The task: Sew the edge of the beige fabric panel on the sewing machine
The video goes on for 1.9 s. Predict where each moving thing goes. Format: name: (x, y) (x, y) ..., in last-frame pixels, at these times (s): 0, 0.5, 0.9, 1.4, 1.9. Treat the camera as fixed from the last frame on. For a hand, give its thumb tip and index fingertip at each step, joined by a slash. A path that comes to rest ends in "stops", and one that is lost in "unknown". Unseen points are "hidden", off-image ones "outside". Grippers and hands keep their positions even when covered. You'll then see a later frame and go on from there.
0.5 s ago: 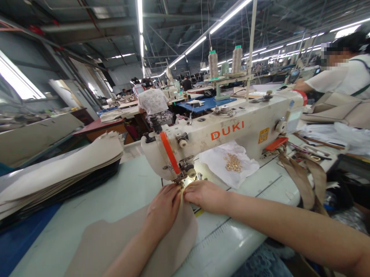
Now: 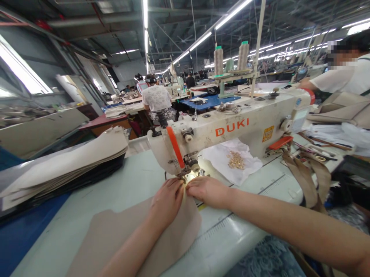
beige fabric panel: (138, 240) outside outside (28, 139) (45, 168)
left hand: (182, 188)/(185, 186) (161, 239)/(160, 211) outside (39, 148)/(44, 154) (104, 175)/(99, 168)
right hand: (190, 199)/(190, 200) (196, 194)/(193, 198) stops

